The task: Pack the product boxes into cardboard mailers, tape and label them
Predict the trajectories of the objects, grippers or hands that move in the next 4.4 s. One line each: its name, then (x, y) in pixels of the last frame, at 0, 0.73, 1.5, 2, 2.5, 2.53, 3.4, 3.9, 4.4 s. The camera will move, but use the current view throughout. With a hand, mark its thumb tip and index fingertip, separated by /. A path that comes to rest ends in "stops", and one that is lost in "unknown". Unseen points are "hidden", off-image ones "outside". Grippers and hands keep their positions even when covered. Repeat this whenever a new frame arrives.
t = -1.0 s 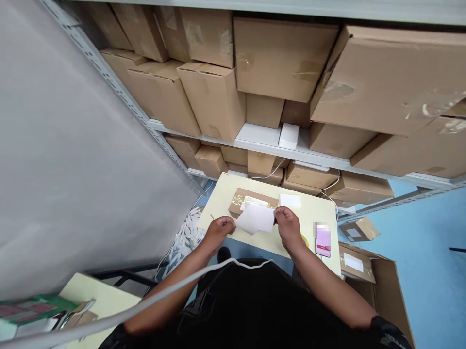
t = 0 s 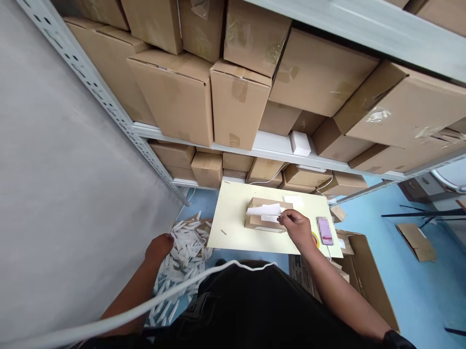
white shipping label: (264, 209) (280, 209) (279, 210) (277, 211) (275, 211) (274, 211) (408, 231) (453, 276) (440, 291)
taped brown cardboard mailer box: (267, 215) (267, 215) (267, 215) (267, 215) (268, 212) (268, 212) (390, 226) (433, 271) (426, 287)
right hand: (281, 216)/(281, 219) (290, 216)/(288, 215) (286, 215)/(284, 209) (281, 215)/(279, 205) unknown

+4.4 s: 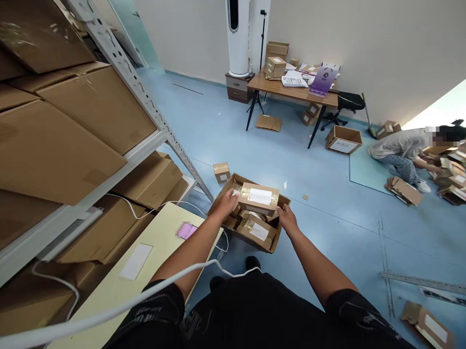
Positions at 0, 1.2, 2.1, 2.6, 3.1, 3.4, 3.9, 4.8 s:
left hand: (238, 195)/(236, 190) outside outside unknown

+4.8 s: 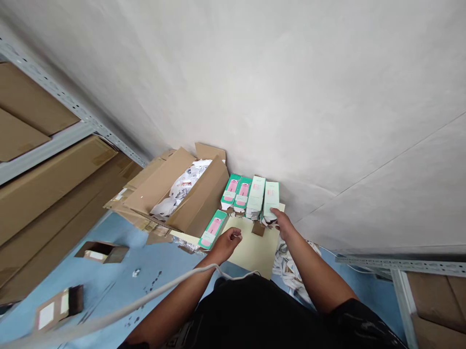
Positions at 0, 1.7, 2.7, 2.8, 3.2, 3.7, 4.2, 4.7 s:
green and white product box: (271, 200) outside outside outside outside outside outside outside
left hand: (242, 236)/(241, 234) outside outside outside outside outside outside outside
right hand: (270, 208)/(270, 212) outside outside outside outside outside outside outside

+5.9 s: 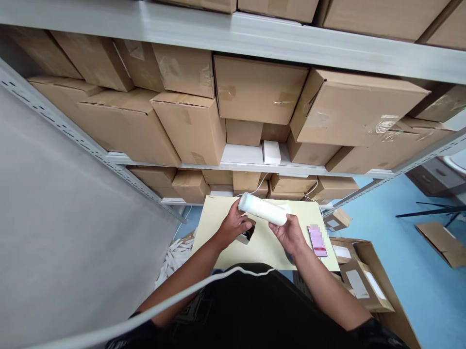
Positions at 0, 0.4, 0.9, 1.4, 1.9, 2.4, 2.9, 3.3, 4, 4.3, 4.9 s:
white bottle with pale blue lid: (263, 208) (262, 217) (280, 218) (281, 213) (251, 226) (240, 219) (252, 214) (263, 214) (257, 229) (257, 234) (270, 224)
left hand: (250, 223)/(244, 201) (262, 208)/(260, 196) (291, 225)/(276, 204) (284, 220)/(278, 207) (255, 239)/(251, 211) (245, 224)/(239, 207) (256, 208)/(251, 203) (259, 210)/(264, 204) (262, 233)/(256, 212) (259, 237)/(252, 212) (253, 225)/(252, 211)
right hand: (283, 215)/(279, 210) (268, 236)/(260, 221) (283, 242)/(281, 216) (275, 237)/(284, 219) (254, 250)/(256, 229) (247, 246)/(254, 230) (259, 244)/(272, 225) (268, 245)/(278, 219) (261, 252)/(259, 234) (258, 254)/(268, 233) (285, 233)/(283, 225)

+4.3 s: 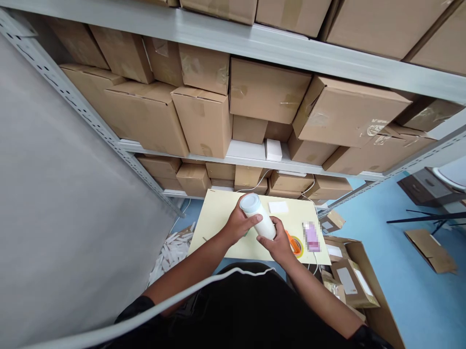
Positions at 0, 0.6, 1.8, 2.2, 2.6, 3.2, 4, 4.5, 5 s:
green and white product box: (244, 228) (244, 228) (243, 224) (246, 225) (247, 224) (247, 224) (229, 208) (222, 197) (225, 195)
white bottle with pale blue lid: (258, 217) (270, 211) (251, 213) (247, 220) (247, 220) (247, 221) hidden hidden hidden
left hand: (261, 216)/(255, 198) (254, 210)/(253, 199) (244, 230)/(242, 212) (247, 232)/(247, 212) (248, 233)/(243, 211) (245, 224)/(245, 209) (224, 208)/(223, 196) (212, 196)/(210, 183) (206, 233)/(200, 224)
right hand: (258, 236)/(267, 219) (283, 219)/(281, 214) (259, 217)/(259, 203) (248, 226)/(249, 214) (249, 227)/(250, 221) (252, 227)/(251, 223) (229, 214)/(231, 202) (219, 200)/(222, 192) (238, 230)/(236, 226)

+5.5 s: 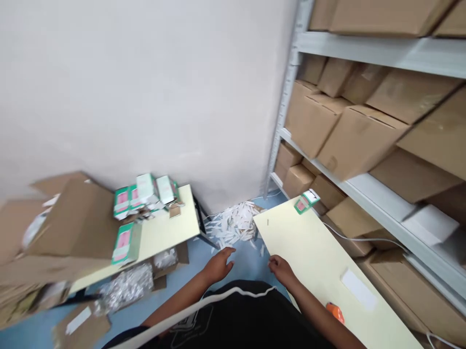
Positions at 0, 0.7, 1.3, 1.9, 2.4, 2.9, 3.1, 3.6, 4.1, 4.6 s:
flattened cardboard mailer with white sticker: hidden outside outside outside outside outside outside outside outside (143, 239)
left hand: (231, 264)/(236, 252) outside/(94, 335) outside outside outside unknown
right hand: (269, 263)/(267, 262) (156, 284)/(166, 276) (81, 259)/(96, 255) (47, 245)/(67, 243) (49, 254)/(73, 248) (31, 263)/(62, 254) (28, 264)/(59, 255) (40, 274)/(65, 266) (72, 263)/(96, 244) (178, 246)/(195, 234)

